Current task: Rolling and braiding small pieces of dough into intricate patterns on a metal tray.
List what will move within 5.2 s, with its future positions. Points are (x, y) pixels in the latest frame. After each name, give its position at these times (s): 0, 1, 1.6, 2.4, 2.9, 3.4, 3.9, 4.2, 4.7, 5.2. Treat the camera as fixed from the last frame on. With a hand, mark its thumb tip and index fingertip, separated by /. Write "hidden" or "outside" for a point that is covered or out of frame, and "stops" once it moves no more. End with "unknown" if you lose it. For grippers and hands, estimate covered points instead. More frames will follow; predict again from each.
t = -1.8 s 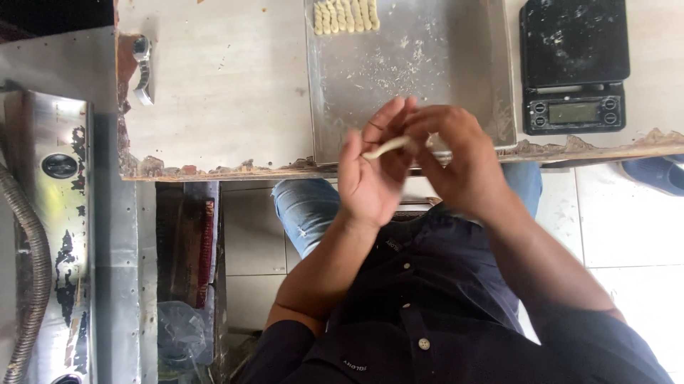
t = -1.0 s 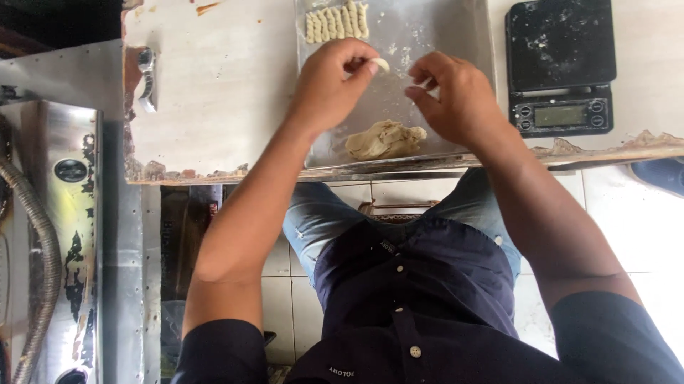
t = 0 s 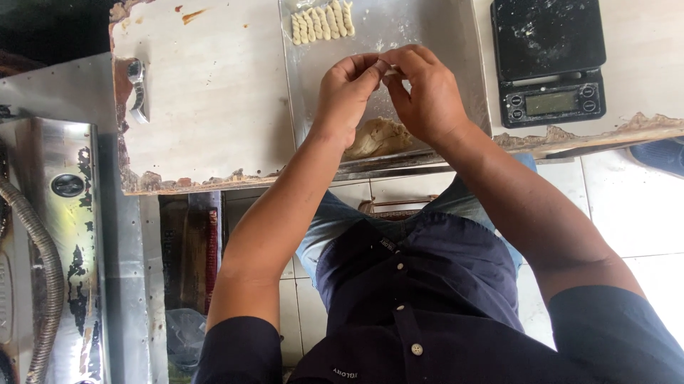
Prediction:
thin dough strip: (386, 67) (378, 78) (378, 83) (380, 76) (376, 78) (375, 79) (380, 74) (375, 50) (361, 18) (354, 17)
left hand: (385, 65)/(385, 59) (373, 73)/(374, 64) (369, 73)/(366, 66) (371, 77)/(367, 69) (367, 73)/(359, 68) (366, 85)/(364, 71) (370, 90)/(370, 84) (368, 65)/(370, 62) (365, 32)/(358, 35) (348, 56)/(337, 26)
right hand: (391, 73)/(382, 58) (382, 80)/(383, 72) (374, 98)/(375, 74) (387, 78)/(392, 64) (393, 93)/(375, 65) (386, 81)/(385, 73) (390, 70)/(392, 59) (382, 40)/(382, 29) (366, 5)/outside (360, 38)/(366, 4)

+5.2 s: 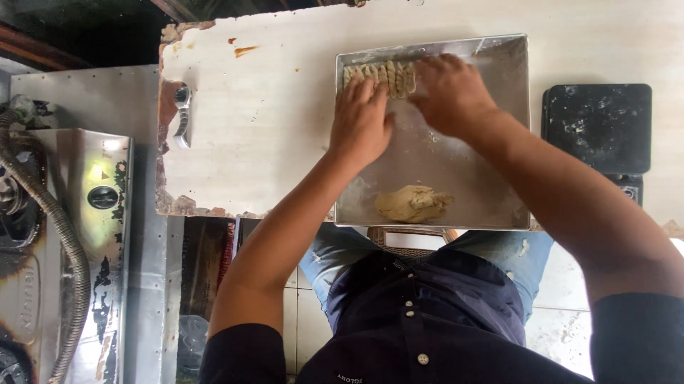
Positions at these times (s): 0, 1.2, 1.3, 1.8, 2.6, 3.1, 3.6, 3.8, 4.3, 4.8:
large dough lump: (413, 204) (413, 204) (413, 204) (413, 204) (413, 204) (413, 204) (413, 204) (413, 204) (431, 193) (424, 197)
left hand: (391, 111)/(384, 81) (301, 110)/(308, 96) (304, 115)/(312, 101) (314, 112)/(320, 104) (320, 107)/(320, 97) (320, 107)/(321, 96) (319, 107)/(319, 93) (312, 106)/(312, 89) (419, 185)/(425, 156) (437, 215)/(431, 181)
right hand: (406, 97)/(416, 62) (410, 104)/(415, 71) (406, 107)/(412, 80) (392, 109)/(395, 77) (367, 110)/(373, 77) (353, 111)/(364, 83) (354, 109)/(351, 84) (410, 145)/(397, 131) (440, 206)/(435, 182) (441, 207)/(432, 190)

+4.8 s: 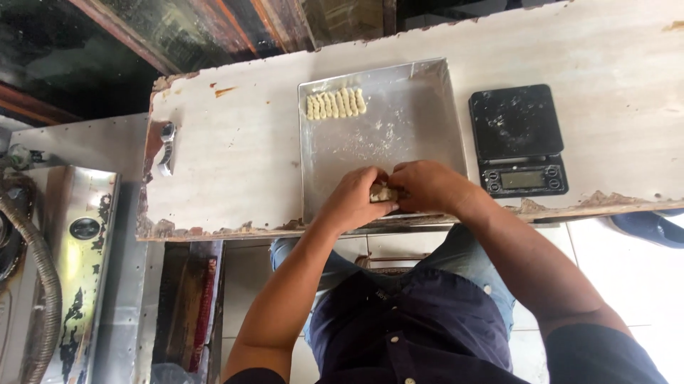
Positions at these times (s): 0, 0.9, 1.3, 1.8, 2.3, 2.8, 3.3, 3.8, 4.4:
small dough piece: hidden (395, 173) (394, 168) (386, 167) (402, 155) (417, 144) (416, 164) (397, 175) (401, 168)
left hand: (395, 207)/(387, 178) (396, 193)/(389, 176) (398, 175)/(398, 165) (394, 171)/(395, 170) (395, 182)/(395, 178) (396, 188)/(404, 180) (403, 180)/(401, 159) (397, 179)/(398, 169) (394, 181)/(389, 144)
right hand: (401, 204)/(391, 191) (401, 177)/(397, 167) (399, 173)/(402, 167) (396, 178)/(394, 171) (405, 174)/(403, 171) (423, 151)/(424, 142) (421, 165)/(422, 154) (403, 176)/(406, 167) (415, 165)/(414, 157)

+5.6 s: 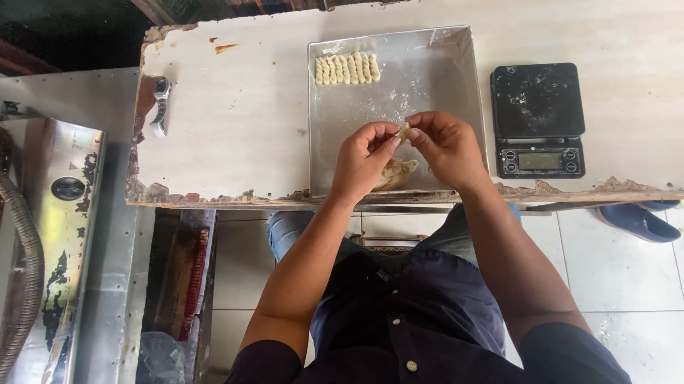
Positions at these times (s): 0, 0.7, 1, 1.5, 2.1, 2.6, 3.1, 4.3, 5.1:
small dough piece: (403, 131) (434, 114) (422, 125) (402, 134) (401, 133) (398, 131) (386, 133) (397, 136) (401, 138)
left hand: (399, 140)/(400, 130) (410, 153)/(414, 148) (404, 144)/(404, 123) (396, 137)/(399, 133) (393, 139)/(397, 129) (389, 134)/(392, 130) (393, 137)/(394, 131) (397, 144)/(398, 135) (397, 138)/(397, 132)
right hand: (409, 133)/(408, 123) (426, 119)/(434, 109) (413, 133)/(432, 109) (401, 145)/(403, 129) (401, 138)/(400, 132) (408, 136)/(407, 129) (417, 133)/(416, 129) (405, 140)/(406, 137) (405, 143)/(411, 119)

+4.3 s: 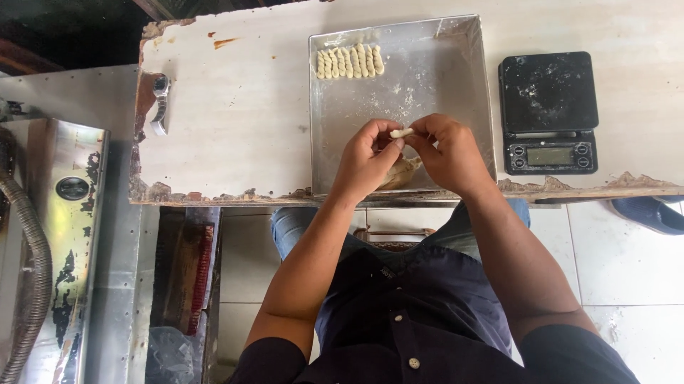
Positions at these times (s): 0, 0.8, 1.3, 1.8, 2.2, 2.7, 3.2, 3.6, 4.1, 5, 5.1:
small dough piece: (401, 133) (405, 136) (401, 133) (400, 134) (380, 119) (388, 123) (396, 127) (394, 127) (398, 127) (396, 130) (393, 129)
left hand: (400, 142)/(402, 133) (401, 136)/(401, 129) (406, 139)/(405, 128) (405, 141)/(406, 130) (378, 124)/(379, 118) (386, 129)/(385, 120) (396, 134)/(396, 126) (390, 127)/(391, 123) (399, 133)/(400, 126) (391, 134)/(392, 126) (391, 134)/(390, 125)
right hand: (409, 137)/(410, 134) (409, 140)/(416, 116) (411, 137)/(416, 108) (412, 136)/(416, 107) (419, 115)/(413, 113) (410, 125)/(411, 119) (406, 121)/(403, 110) (404, 130)/(407, 100) (405, 131)/(405, 119) (404, 135)/(402, 125) (403, 138)/(402, 126)

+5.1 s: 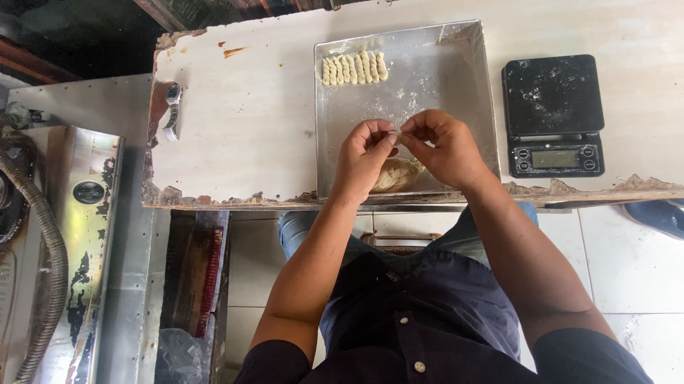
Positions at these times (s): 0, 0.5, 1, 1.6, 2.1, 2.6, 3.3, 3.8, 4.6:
left hand: (395, 137)/(394, 129) (390, 136)/(389, 128) (394, 134)/(394, 126) (392, 130)/(398, 136) (394, 131)/(398, 144) (391, 129)/(397, 146) (393, 131)/(397, 146) (394, 130)/(393, 145) (400, 136)/(400, 138)

